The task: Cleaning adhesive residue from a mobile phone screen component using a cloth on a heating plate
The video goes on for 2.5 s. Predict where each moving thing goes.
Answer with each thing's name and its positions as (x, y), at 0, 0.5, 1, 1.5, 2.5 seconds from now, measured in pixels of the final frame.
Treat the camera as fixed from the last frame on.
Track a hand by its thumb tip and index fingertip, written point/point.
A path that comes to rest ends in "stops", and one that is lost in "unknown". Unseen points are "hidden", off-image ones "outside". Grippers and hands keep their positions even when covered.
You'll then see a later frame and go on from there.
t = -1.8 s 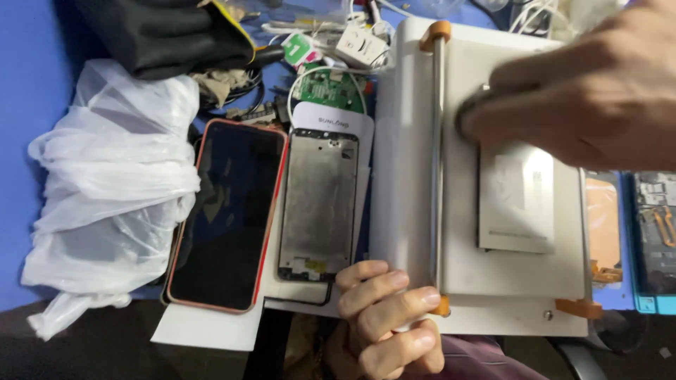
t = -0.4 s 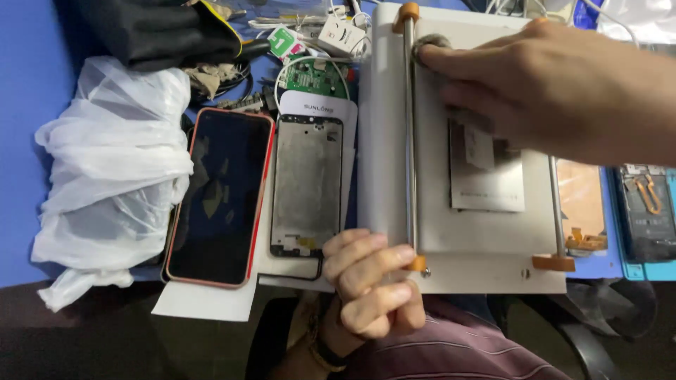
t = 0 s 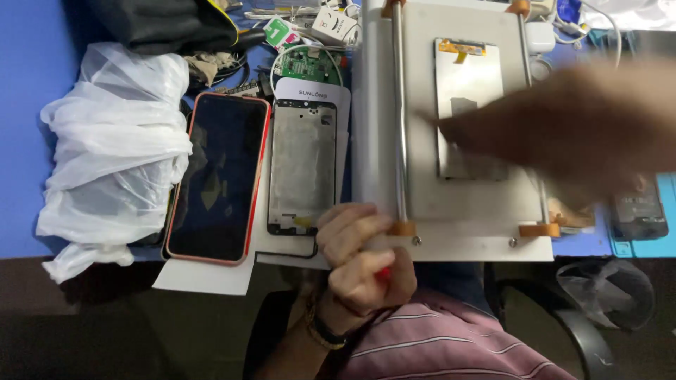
grey cleaning cloth: (431, 122) (455, 128) (430, 117) (417, 174) (527, 352)
right hand: (370, 201)/(384, 206) (462, 122)/(468, 122) (462, 160)/(418, 119) (439, 206)/(473, 218) (587, 376)/(573, 374)

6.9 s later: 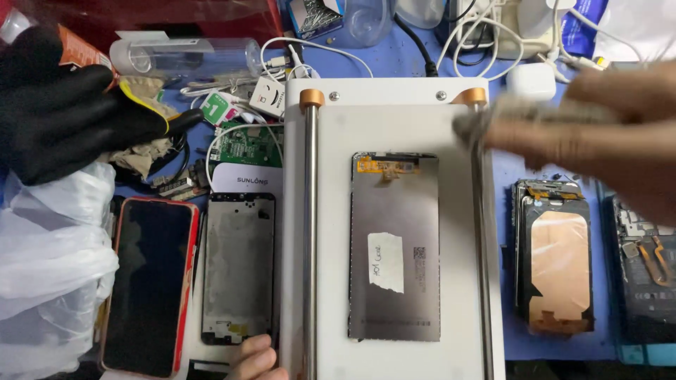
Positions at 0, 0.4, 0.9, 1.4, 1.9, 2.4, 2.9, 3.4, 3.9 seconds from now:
grey cleaning cloth: (505, 116) (491, 90) (489, 161) (451, 207) (455, 210) (443, 262) (448, 219) (366, 313) (432, 320)
right hand: (542, 150)/(495, 121) (542, 121)/(469, 107) (538, 197)/(479, 179) (500, 231)/(426, 204) (496, 236)/(437, 208) (488, 266)/(434, 265) (489, 261)/(433, 238) (414, 370)/(361, 331) (452, 354)/(415, 333)

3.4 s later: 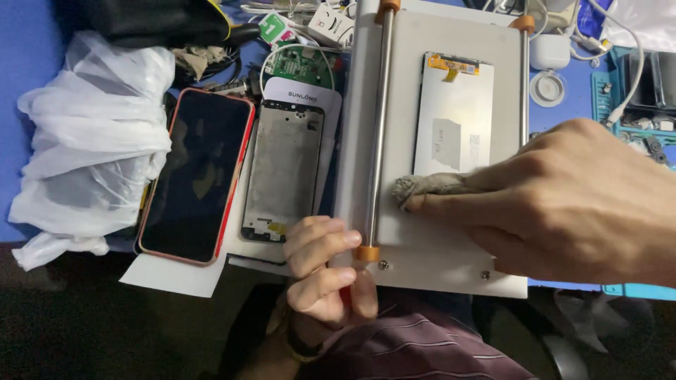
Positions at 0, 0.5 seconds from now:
grey cleaning cloth: (427, 187) (486, 194)
right hand: (468, 232)/(418, 205) (503, 217)/(465, 211)

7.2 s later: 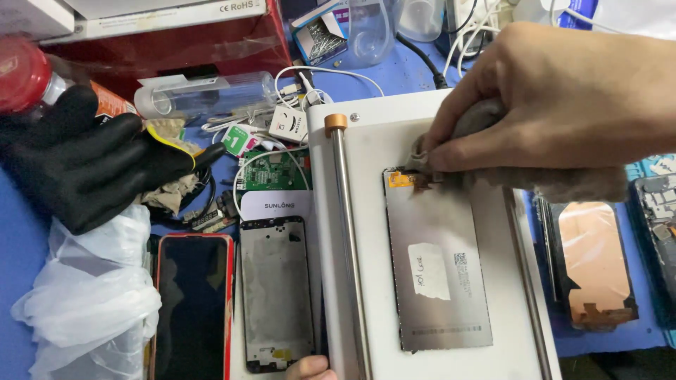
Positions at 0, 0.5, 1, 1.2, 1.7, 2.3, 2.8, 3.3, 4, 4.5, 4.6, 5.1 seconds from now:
grey cleaning cloth: (465, 132) (456, 133) (472, 136) (464, 164) (501, 252) (505, 333) (492, 306) (463, 223) (468, 265) (475, 245) (470, 267) (463, 237)
right hand: (433, 159)/(441, 163) (426, 163)/(421, 162) (494, 171)/(467, 142) (497, 202)/(452, 174) (545, 289)/(458, 261) outside/(468, 328) (527, 362)/(469, 308) (495, 277)/(455, 230) (503, 323)/(476, 289) (490, 293)/(451, 236) (529, 322)/(452, 263) (521, 265)/(469, 238)

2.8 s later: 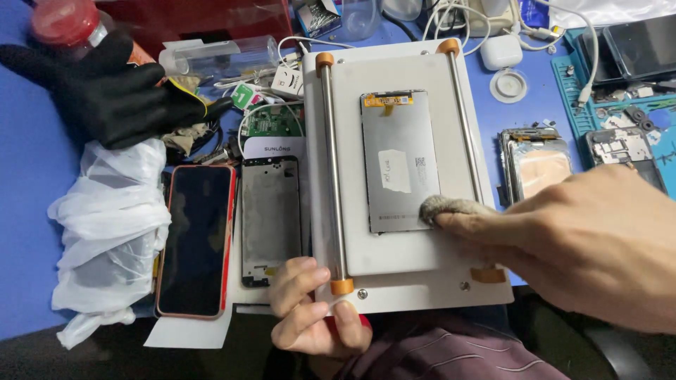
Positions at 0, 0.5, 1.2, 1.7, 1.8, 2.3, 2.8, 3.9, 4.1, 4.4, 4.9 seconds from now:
grey cleaning cloth: (452, 209) (429, 141) (432, 176) (434, 150) (431, 168) (425, 145) (444, 200) (409, 196) (423, 194) (415, 193) (423, 195)
left hand: (338, 306)/(317, 310) (333, 304)/(312, 309) (335, 306)/(315, 311) (334, 305)/(327, 287) (334, 305)/(329, 284) (325, 301)/(337, 282) (333, 298)/(343, 277) (335, 294)/(352, 287) (337, 295)/(358, 284) (335, 300)/(349, 286) (338, 300)/(354, 289)
right hand: (478, 250)/(434, 215) (453, 183)/(424, 152) (459, 217)/(441, 201) (445, 183)/(418, 150) (477, 208)/(417, 168) (470, 161)/(432, 150) (473, 247)/(429, 207) (447, 248)/(395, 208) (463, 232)/(415, 207) (469, 267)/(412, 200) (457, 255)/(413, 206)

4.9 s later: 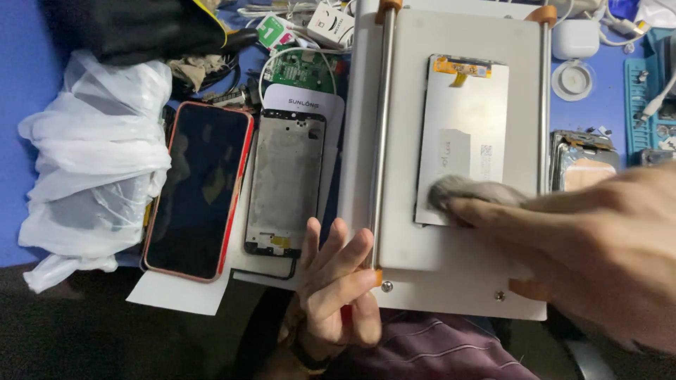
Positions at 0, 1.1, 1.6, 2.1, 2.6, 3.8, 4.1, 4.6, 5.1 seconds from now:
grey cleaning cloth: (469, 192) (451, 89) (467, 108) (473, 106) (462, 105) (495, 113) (510, 93) (510, 91) (496, 126)
left hand: (353, 289)/(373, 281) (362, 295)/(372, 289) (361, 302)/(370, 291) (359, 299)/(370, 295) (357, 303)/(364, 293) (355, 300)/(346, 294) (357, 295)/(348, 297) stops
right hand: (494, 265)/(455, 201) (454, 125)/(455, 129) (496, 146)/(470, 124) (502, 145)/(464, 118) (490, 148)/(448, 123) (522, 154)/(485, 128) (541, 134)/(503, 103) (533, 135)/(507, 105) (513, 174)/(493, 147)

